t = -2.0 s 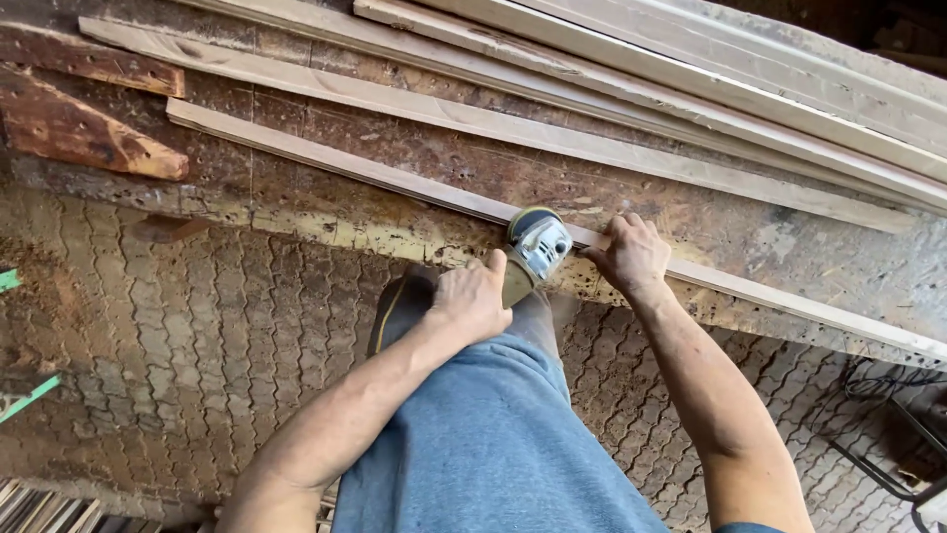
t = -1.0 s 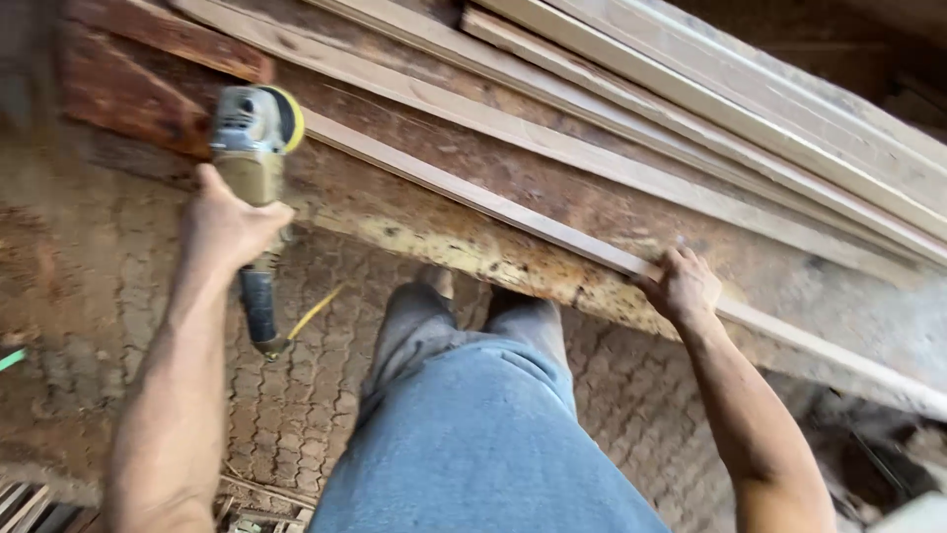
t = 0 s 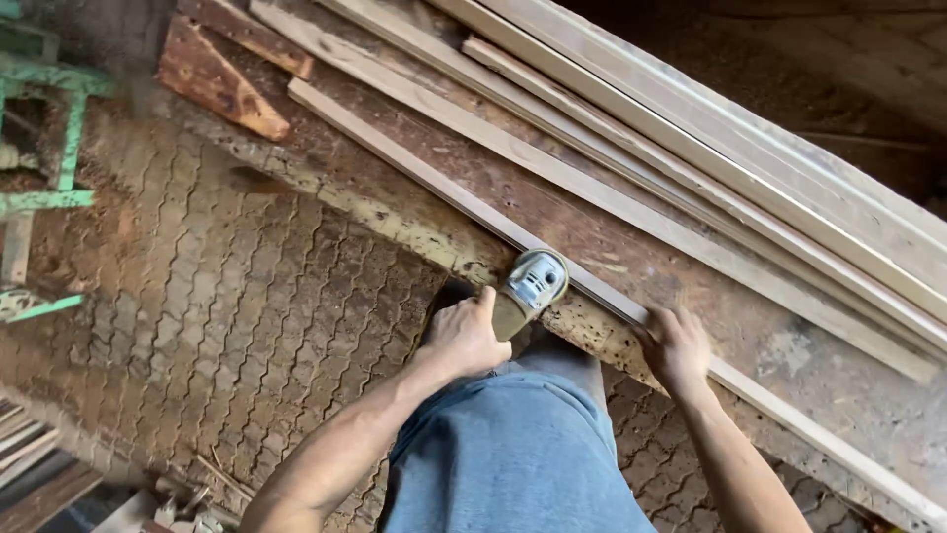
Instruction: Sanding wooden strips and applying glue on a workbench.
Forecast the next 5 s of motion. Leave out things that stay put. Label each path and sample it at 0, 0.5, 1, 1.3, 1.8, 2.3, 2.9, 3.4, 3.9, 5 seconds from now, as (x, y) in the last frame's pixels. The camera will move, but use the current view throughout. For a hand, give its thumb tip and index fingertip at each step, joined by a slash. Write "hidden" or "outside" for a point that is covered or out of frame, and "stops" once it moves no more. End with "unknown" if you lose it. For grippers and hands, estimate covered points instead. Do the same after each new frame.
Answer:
power disc sander: (521, 299) (340, 199) (304, 152) (398, 210) (605, 335) (548, 293) (385, 201) (590, 326) (493, 268) (636, 371)
long thin wooden strip: (607, 296) (551, 260) (559, 268) (569, 270) (640, 311) (601, 277) (594, 271) (645, 299) (607, 271) (680, 331)
left hand: (498, 343)/(485, 284) (346, 233)/(321, 195) (322, 181)/(289, 148) (409, 243)/(373, 201) (580, 375)/(571, 326) (532, 331)/(516, 278) (396, 238)/(352, 183) (568, 366)/(553, 310) (479, 311)/(457, 261) (629, 409)/(604, 361)
right hand: (630, 328)/(650, 311) (562, 274)/(575, 265) (717, 380)/(735, 374) (705, 368)/(725, 362) (701, 360)/(724, 355) (703, 361)/(725, 355) (703, 364)/(727, 357) (700, 349)/(720, 339) (704, 352)/(722, 342) (722, 376)/(740, 363)

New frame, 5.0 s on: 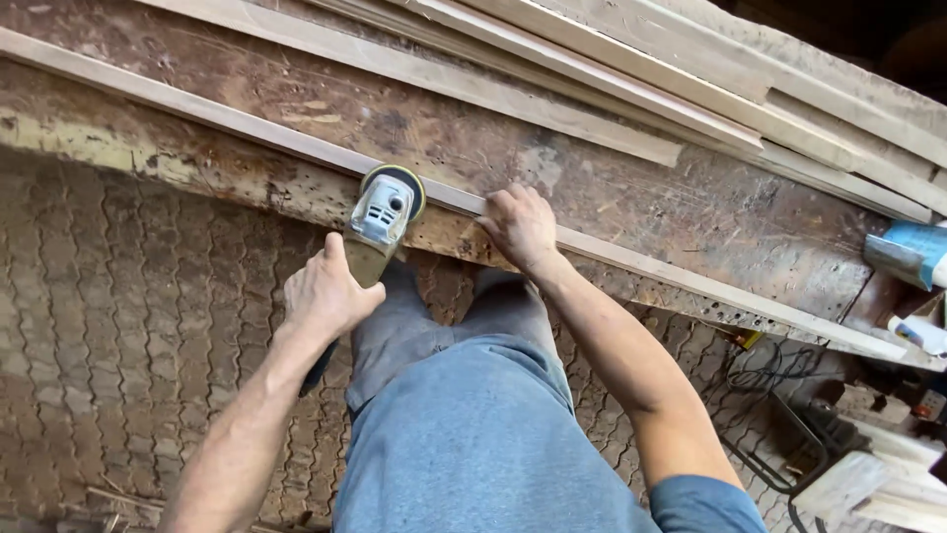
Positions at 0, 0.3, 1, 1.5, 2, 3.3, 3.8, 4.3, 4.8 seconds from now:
power disc sander: (371, 244) (305, 211) (604, 312) (527, 292) (511, 290) (559, 476) (442, 318) (457, 181) (511, 209)
long thin wooden strip: (459, 200) (533, 221) (572, 250) (523, 218) (539, 225) (506, 211) stops
left hand: (373, 287)/(332, 245) (323, 246)/(242, 210) (571, 348)/(540, 301) (504, 323)/(464, 279) (491, 308)/(437, 273) (527, 492)/(487, 400) (417, 291)/(403, 269) (410, 220)/(378, 190) (548, 321)/(524, 293)
right hand: (486, 226)/(498, 206) (703, 293)/(718, 267) (724, 309)/(740, 298) (719, 307)/(738, 295) (721, 311)/(740, 300) (554, 530)/(500, 481) (583, 380)/(561, 332) (566, 432)/(570, 428) (556, 430)/(542, 429)

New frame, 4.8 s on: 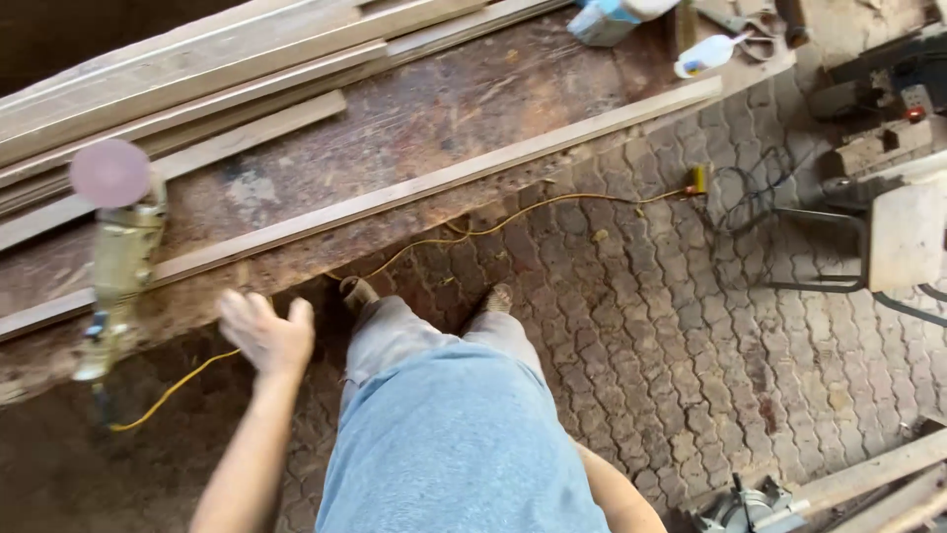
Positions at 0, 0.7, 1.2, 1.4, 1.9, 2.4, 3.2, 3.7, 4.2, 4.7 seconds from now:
glue bottle with blue label: (706, 55) (706, 55) (706, 55) (725, 98) (775, 102) (874, 33) (768, 134) (699, 164) (592, 226) (443, 288)
left hand: (302, 303)/(253, 295) (415, 322)/(399, 316) (533, 233)/(508, 237) (556, 243)/(533, 251) (785, 105)/(735, 113) (849, 67)/(814, 96) (742, 127)/(741, 147) (721, 194)/(692, 178) (624, 227)/(596, 228) (479, 290)/(463, 291)
right hand: (531, 398)/(524, 404) (566, 309)/(562, 309) (696, 131)/(728, 109) (710, 111)/(738, 75) (746, 156)/(724, 123) (893, 48)/outside (854, 51)/(869, 46) (682, 68)/(680, 56) (689, 14)/(690, 12) (474, 209)/(468, 206)

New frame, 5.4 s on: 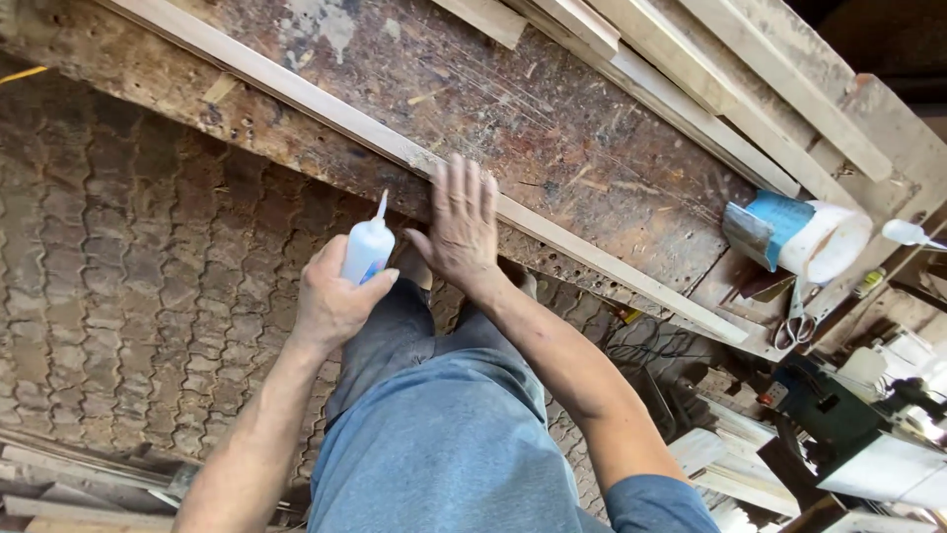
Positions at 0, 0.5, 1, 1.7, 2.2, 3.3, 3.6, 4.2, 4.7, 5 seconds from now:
glue bottle with blue label: (367, 250) (426, 231) (427, 230) (424, 230) (335, 229) (675, 240) (688, 231) (667, 213) stops
left hand: (390, 273)/(365, 259) (439, 254)/(414, 247) (443, 254)/(420, 246) (441, 251)/(414, 244) (367, 256)/(351, 227) (702, 282)/(720, 251) (724, 258)/(740, 227) (532, 314)/(513, 296) (418, 299)/(398, 287) (342, 305)/(324, 293)
right hand: (408, 234)/(444, 167) (554, 282)/(599, 251) (549, 283)/(598, 250) (549, 282)/(599, 253) (371, 223)/(391, 151) (699, 362)/(696, 358) (803, 298)/(808, 292) (835, 253)/(829, 258) (534, 240)/(537, 239) (445, 191)/(454, 190)

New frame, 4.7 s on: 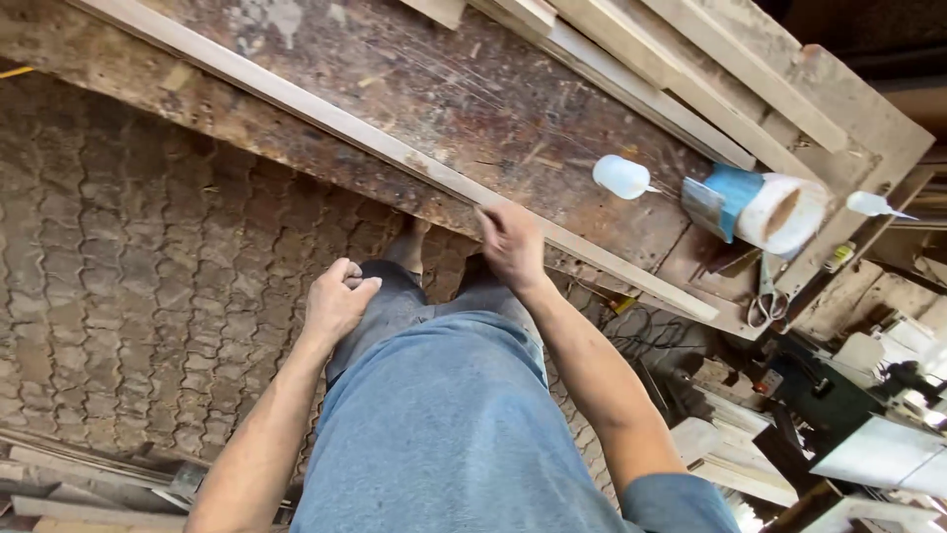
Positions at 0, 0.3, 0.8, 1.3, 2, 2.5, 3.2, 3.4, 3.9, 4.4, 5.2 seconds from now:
glue bottle with blue label: (621, 176) (621, 176) (621, 176) (621, 176) (631, 209) (624, 330) (640, 329) (633, 325) (642, 324) (632, 325) (631, 354)
left hand: (377, 283)/(359, 274) (304, 294)/(289, 285) (333, 191)/(311, 181) (338, 145)/(314, 128) (681, 230)/(680, 204) (660, 341)/(638, 334) (669, 343)/(644, 334) (664, 340)/(638, 333) (669, 339)/(644, 336) (663, 338)/(635, 332) (662, 363)/(643, 361)
right hand: (478, 215)/(482, 215) (385, 176)/(393, 174) (367, 210)/(391, 149) (464, 264)/(475, 251) (806, 292)/(811, 287) (781, 243)/(789, 241) (793, 234)/(796, 237) (796, 233)/(804, 238) (802, 231)/(804, 228) (826, 223)/(829, 229) (645, 291)/(652, 288)

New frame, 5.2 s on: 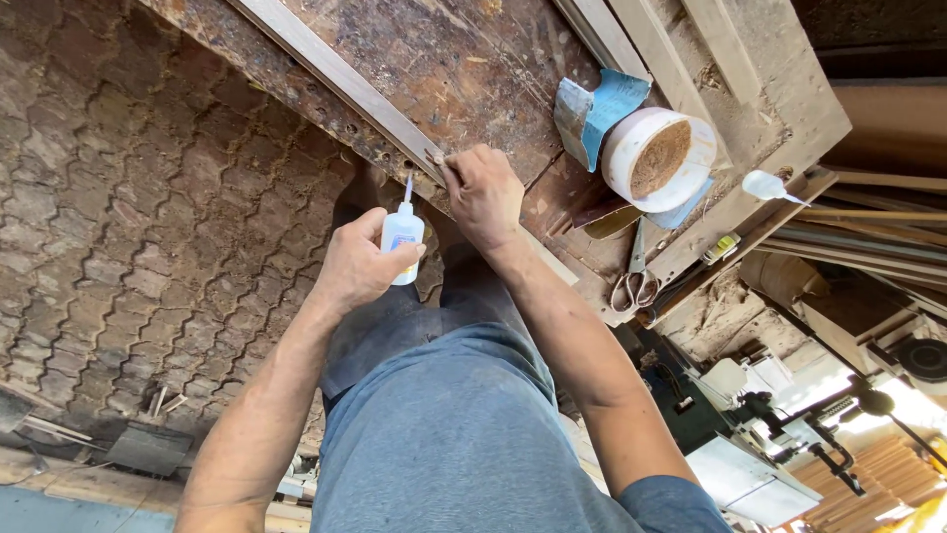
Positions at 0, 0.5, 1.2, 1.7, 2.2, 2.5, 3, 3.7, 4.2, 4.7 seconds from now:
glue bottle with blue label: (401, 238) (350, 171) outside outside outside outside outside (410, 196) (434, 212) (442, 220)
folded blue sandpaper: (596, 114) (596, 114) (596, 114) (563, 73) (411, 145) (441, 182) (436, 180) (527, 246) stops
left hand: (418, 248)/(403, 244) (373, 196)/(354, 160) outside outside outside outside outside (432, 210)/(398, 198) (455, 217)/(425, 213) (461, 228)/(430, 221)
right hand: (441, 167)/(450, 167) (417, 233)/(434, 209) (587, 241)/(592, 243) (540, 102)/(563, 78) (425, 189)/(414, 142) (456, 216)/(435, 179) (458, 222)/(438, 177) (541, 261)/(541, 234) (545, 268)/(543, 237) (536, 257)/(540, 235)

